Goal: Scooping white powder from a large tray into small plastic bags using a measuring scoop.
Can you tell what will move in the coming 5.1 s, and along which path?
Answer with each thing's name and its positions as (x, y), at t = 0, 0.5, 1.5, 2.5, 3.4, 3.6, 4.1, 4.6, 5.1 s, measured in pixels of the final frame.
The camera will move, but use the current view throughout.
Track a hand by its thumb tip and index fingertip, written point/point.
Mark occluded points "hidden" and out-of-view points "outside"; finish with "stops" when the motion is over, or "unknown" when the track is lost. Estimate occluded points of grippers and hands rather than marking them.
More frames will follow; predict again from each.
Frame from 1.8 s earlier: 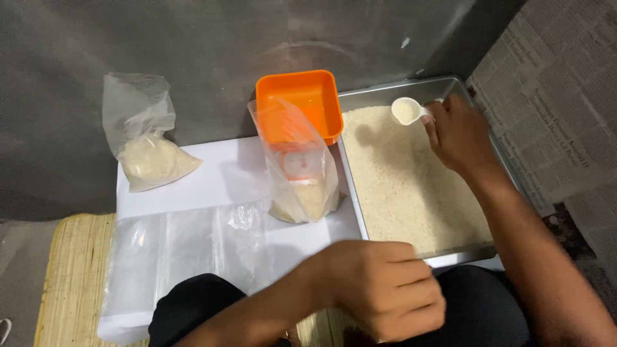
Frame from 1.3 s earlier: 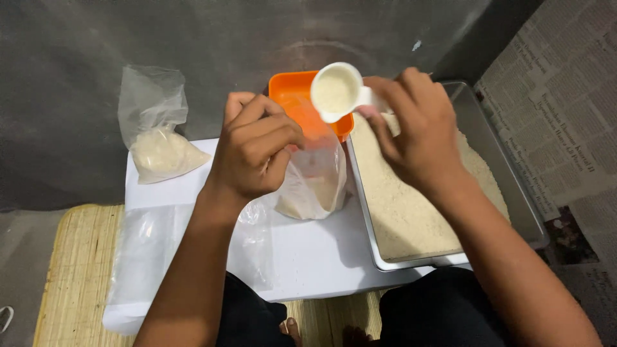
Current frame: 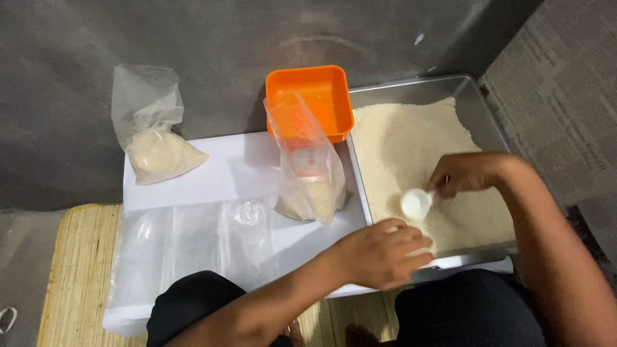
white measuring scoop: (417, 202) (379, 153) (439, 123) (321, 98) (305, 94) (306, 94) (306, 111) (332, 80) (424, 100)
left hand: (413, 263)/(429, 252) (409, 262)/(426, 230) (442, 279)/(455, 272) (270, 156)/(291, 146) (260, 156)/(260, 155) (258, 155)/(257, 153) (253, 151)/(253, 151) (248, 154)/(247, 157) (271, 157)/(250, 170)
right hand: (441, 194)/(446, 204) (403, 160)/(393, 151) (448, 141)/(453, 129) (348, 121)/(352, 93) (337, 108)/(339, 92) (337, 105)/(340, 98) (336, 137)/(336, 124) (354, 112)/(352, 101) (439, 123)/(437, 109)

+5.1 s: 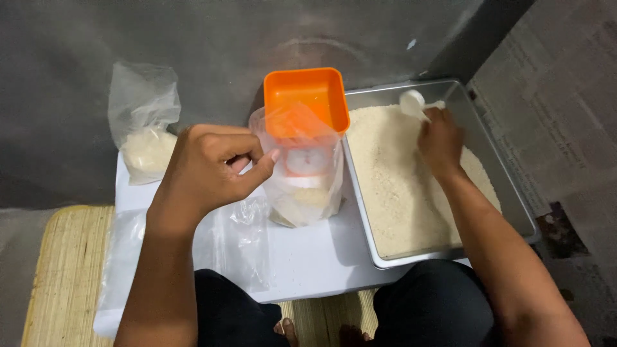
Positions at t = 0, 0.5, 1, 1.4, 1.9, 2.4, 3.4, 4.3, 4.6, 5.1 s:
white measuring scoop: (414, 104) (405, 139) (407, 144) (409, 136) (342, 85) (290, 128) (431, 141) (343, 86) (305, 104) (306, 122)
left hand: (269, 156)/(248, 169) (267, 167)/(261, 167) (256, 168)/(266, 164) (254, 167)/(263, 162) (246, 165)/(249, 148) (241, 160)/(240, 144) (245, 159)/(247, 151) (251, 162)/(251, 155) (251, 162)/(249, 155) (249, 154)/(252, 154)
right hand: (428, 126)/(426, 113) (423, 147)/(417, 135) (425, 151)/(421, 139) (434, 143)/(424, 134) (401, 93)/(378, 69) (335, 121)/(321, 115) (454, 145)/(448, 148) (375, 95)/(368, 78) (339, 118)/(332, 97) (339, 115)/(343, 119)

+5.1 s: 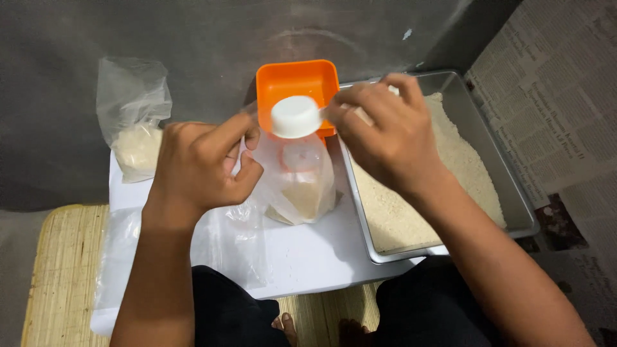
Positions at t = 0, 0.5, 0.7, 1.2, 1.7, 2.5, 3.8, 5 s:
white measuring scoop: (299, 117) (446, 108) (445, 128) (441, 134) (397, 82) (275, 116) (442, 98) hidden
clear plastic bag partly filled with powder: (296, 172) (310, 167) (310, 167) (310, 167) (310, 167) (290, 176) (304, 171) (304, 171)
left hand: (241, 150)/(244, 150) (417, 252)/(436, 232) (397, 224)/(397, 186) (395, 227)/(400, 189) (324, 224)/(332, 220) (245, 148)/(279, 139) (401, 216)/(397, 184) (399, 216)/(397, 190)
right hand: (332, 109)/(336, 114) (459, 127)/(456, 121) (456, 147)/(453, 142) (460, 141)/(456, 140) (427, 103)/(418, 79) (322, 132)/(300, 117) (453, 115)/(457, 102) (399, 115)/(395, 107)

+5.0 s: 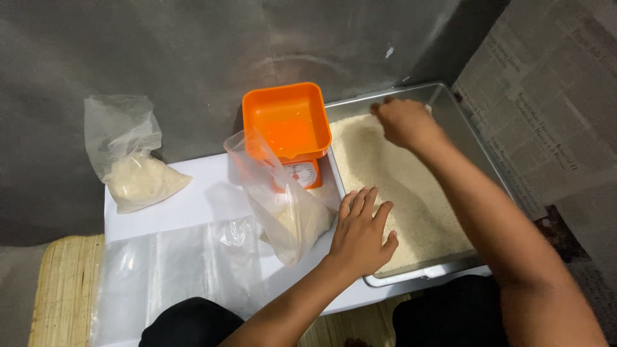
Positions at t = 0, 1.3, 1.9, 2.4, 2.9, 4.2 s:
white measuring scoop: hidden (393, 133) (405, 120) (404, 120) (354, 118) (303, 186)
clear plastic bag partly filled with powder: (283, 200) (283, 200) (283, 200) (283, 200) (283, 200) (256, 208)
left hand: (392, 232)/(389, 205) (390, 239)/(388, 219) (389, 238)/(387, 218) (390, 239)/(390, 220) (295, 253)/(302, 264) (206, 194)/(225, 193)
right hand: (387, 128)/(384, 120) (405, 136)/(407, 135) (413, 120)/(417, 117) (410, 116)/(416, 112) (367, 113)/(379, 118) (308, 203)/(282, 201)

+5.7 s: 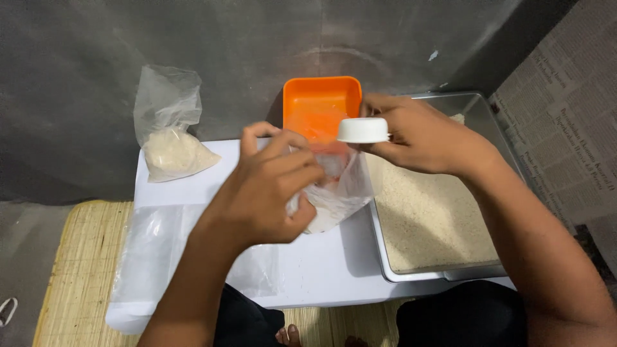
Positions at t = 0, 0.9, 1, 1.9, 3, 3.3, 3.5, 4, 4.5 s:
white measuring scoop: (364, 131) (356, 98) (354, 100) (458, 130) (477, 119) (428, 112) (394, 117) (362, 115) (345, 119)
clear plastic bag partly filled with powder: (330, 183) (328, 170) (330, 173) (338, 183) (338, 183) (338, 183) (338, 186) (334, 191) (331, 191)
left hand: (300, 197)/(323, 182) (317, 217)/(319, 203) (321, 217)/(323, 196) (430, 320)/(444, 305) (415, 310)/(407, 309) (316, 184)/(332, 173) (303, 169)/(324, 167) (298, 163)/(306, 162) (300, 167)/(310, 162)
right hand: (366, 146)/(361, 141) (363, 123)/(361, 108) (359, 128)/(355, 109) (475, 140)/(471, 123) (500, 131)/(489, 115) (455, 124)/(441, 104) (419, 132)/(412, 98) (390, 130)/(382, 95) (378, 126)/(360, 115)

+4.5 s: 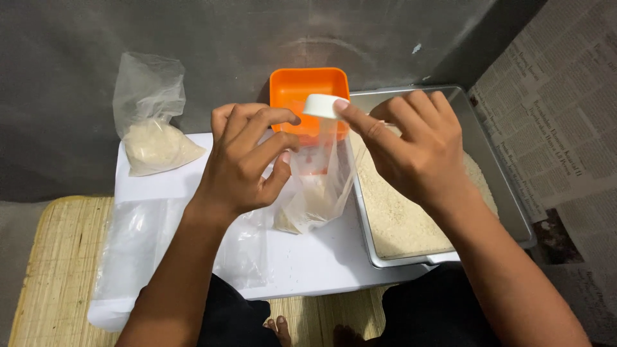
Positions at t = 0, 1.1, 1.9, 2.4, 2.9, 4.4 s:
white measuring scoop: (326, 107) (407, 150) (417, 91) (344, 98) (325, 107) (426, 166)
clear plastic bag partly filled with powder: (314, 179) (324, 161) (324, 161) (319, 174) (316, 177) (315, 169)
left hand: (283, 154)/(293, 149) (388, 236)/(394, 207) (335, 233)/(347, 221) (288, 143)/(300, 142) (282, 142)/(290, 142) (392, 230)/(396, 198)
right hand: (358, 113)/(341, 102) (424, 152)/(418, 145) (442, 117)/(441, 95) (377, 126)/(373, 96) (360, 123)/(350, 106) (449, 159)/(440, 157)

